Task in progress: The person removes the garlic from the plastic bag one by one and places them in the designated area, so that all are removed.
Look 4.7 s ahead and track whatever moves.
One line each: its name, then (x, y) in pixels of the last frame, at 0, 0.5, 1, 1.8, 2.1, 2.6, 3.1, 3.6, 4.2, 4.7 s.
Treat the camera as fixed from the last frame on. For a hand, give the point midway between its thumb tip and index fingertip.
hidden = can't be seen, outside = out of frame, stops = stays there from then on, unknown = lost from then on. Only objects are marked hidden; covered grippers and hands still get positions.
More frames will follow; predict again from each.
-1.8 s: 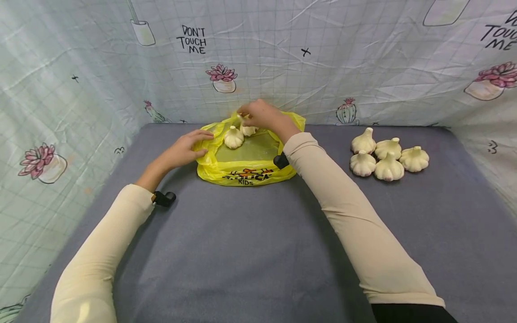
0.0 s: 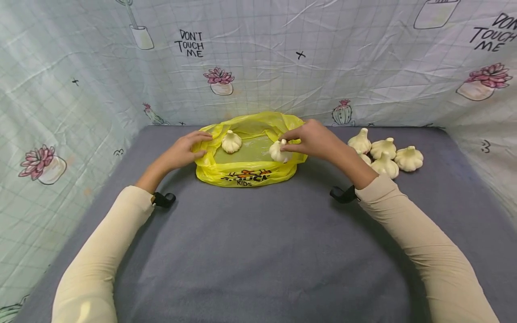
white garlic bulb: (280, 152) (300, 153) (317, 155) (340, 152) (352, 152) (370, 154) (392, 156) (409, 161) (420, 168) (419, 175)
right hand: (280, 148) (301, 148) (318, 151) (347, 151) (358, 149) (377, 150) (399, 152) (417, 156) (431, 161) (426, 169)

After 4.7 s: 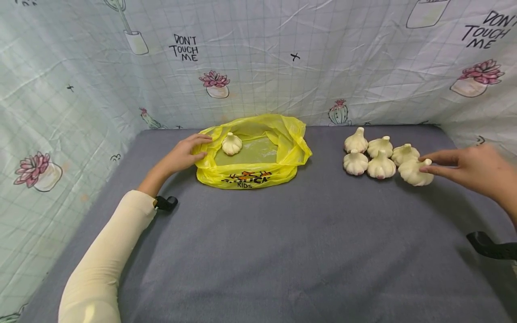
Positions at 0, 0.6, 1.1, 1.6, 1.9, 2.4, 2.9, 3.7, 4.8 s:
right hand: (422, 166) (419, 170) (416, 169) (416, 164) (404, 156) (360, 156) (320, 148) (252, 135) (225, 135)

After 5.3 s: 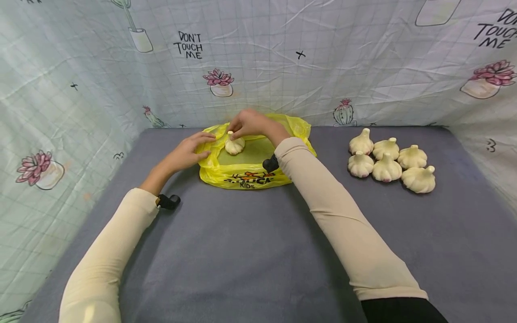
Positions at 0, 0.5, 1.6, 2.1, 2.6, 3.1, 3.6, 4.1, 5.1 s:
white garlic bulb: (234, 144) (243, 144) (314, 157) (327, 162) (345, 169) (352, 173) (356, 175) (367, 182) (410, 200)
right hand: (227, 135) (238, 136) (312, 150) (325, 156) (344, 164) (352, 166) (355, 169) (368, 175) (413, 193)

